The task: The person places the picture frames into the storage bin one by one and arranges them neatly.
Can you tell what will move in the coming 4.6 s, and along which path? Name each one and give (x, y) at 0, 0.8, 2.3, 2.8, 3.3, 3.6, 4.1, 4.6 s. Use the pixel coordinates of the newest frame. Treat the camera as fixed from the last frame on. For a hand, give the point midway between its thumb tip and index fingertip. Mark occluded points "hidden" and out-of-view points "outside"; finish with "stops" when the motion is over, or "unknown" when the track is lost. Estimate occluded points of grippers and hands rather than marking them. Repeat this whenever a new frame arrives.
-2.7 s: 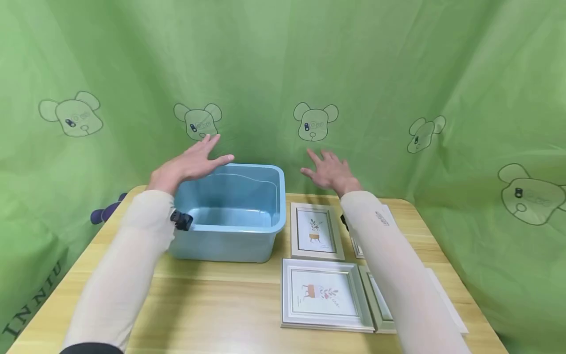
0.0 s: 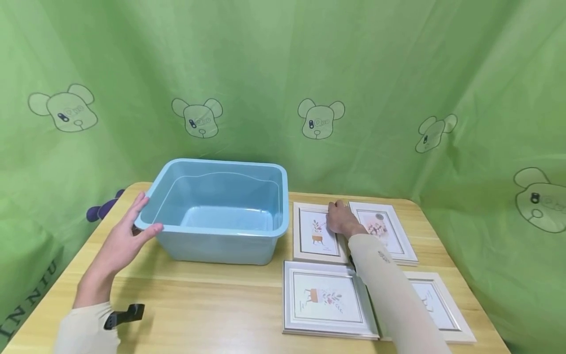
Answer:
cream picture frame with deer print: (318, 232) (318, 233) (323, 226) (326, 229) (330, 217) (331, 207) (335, 189) (333, 163)
right hand: (343, 207) (344, 207) (351, 194) (349, 196) (354, 184) (357, 177) (370, 160) (375, 139)

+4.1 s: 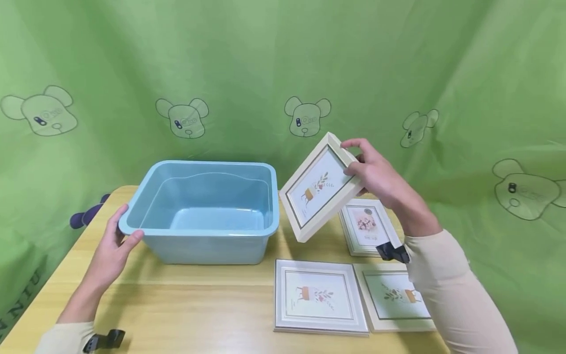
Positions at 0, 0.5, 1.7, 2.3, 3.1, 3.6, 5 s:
cream picture frame with deer print: (322, 187) (320, 161) (277, 179) (268, 188) (263, 197) stops
right hand: (356, 157) (360, 136) (302, 151) (286, 163) (277, 179) (279, 183) (280, 190)

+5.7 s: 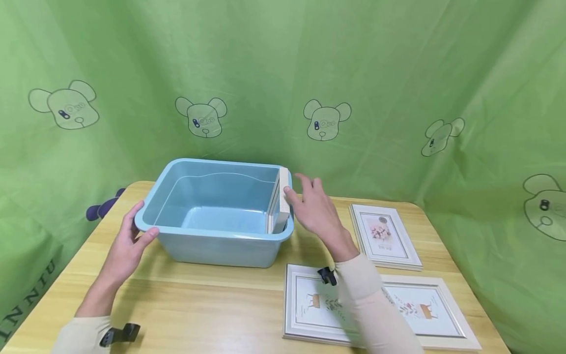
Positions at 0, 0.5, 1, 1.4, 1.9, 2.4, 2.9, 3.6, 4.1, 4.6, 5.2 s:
right hand: (304, 179) (311, 181) (325, 183) (341, 186) (355, 191) (362, 198) (368, 205) (382, 213) (382, 208) (381, 205) (385, 194)

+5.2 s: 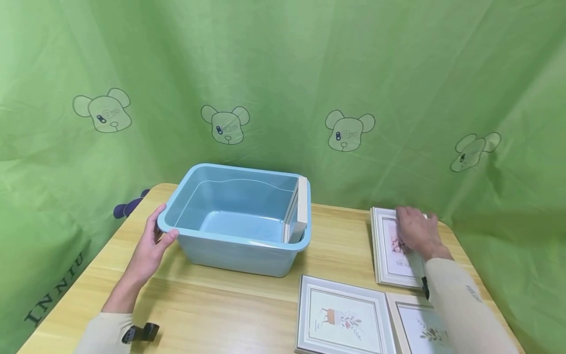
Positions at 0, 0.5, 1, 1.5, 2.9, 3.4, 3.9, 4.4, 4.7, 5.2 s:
white picture frame with pink bouquet print: (401, 247) (402, 243) (404, 246) (405, 249) (399, 246) (393, 228) (396, 202) (371, 187) (347, 180) (322, 185)
right hand: (409, 208) (417, 206) (428, 217) (429, 222) (418, 222) (433, 202) (449, 180) (428, 159) (399, 150) (365, 150)

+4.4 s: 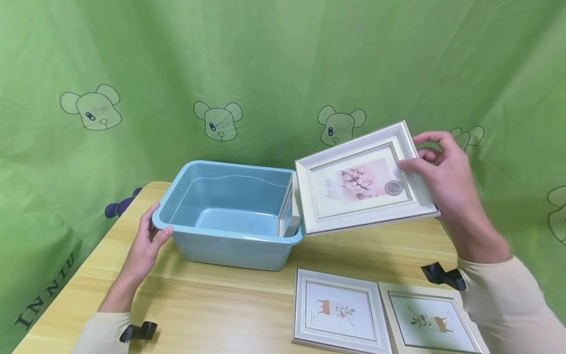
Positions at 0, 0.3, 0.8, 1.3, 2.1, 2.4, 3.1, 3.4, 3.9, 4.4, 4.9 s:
white picture frame with pink bouquet print: (363, 181) (341, 174) (317, 179) (305, 181) (288, 191) (285, 194) (282, 201) stops
right hand: (417, 153) (390, 145) (357, 146) (337, 148) (311, 160) (306, 165) (297, 173) (298, 176) (299, 181) (299, 175) (309, 182)

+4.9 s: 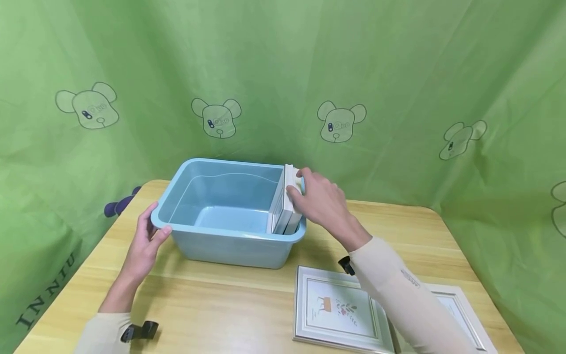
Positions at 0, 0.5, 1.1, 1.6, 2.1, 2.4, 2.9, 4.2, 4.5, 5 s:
right hand: (308, 180) (326, 205) (361, 248) (381, 278) (391, 293) (395, 307) (393, 306) (389, 306) (389, 316) (388, 312)

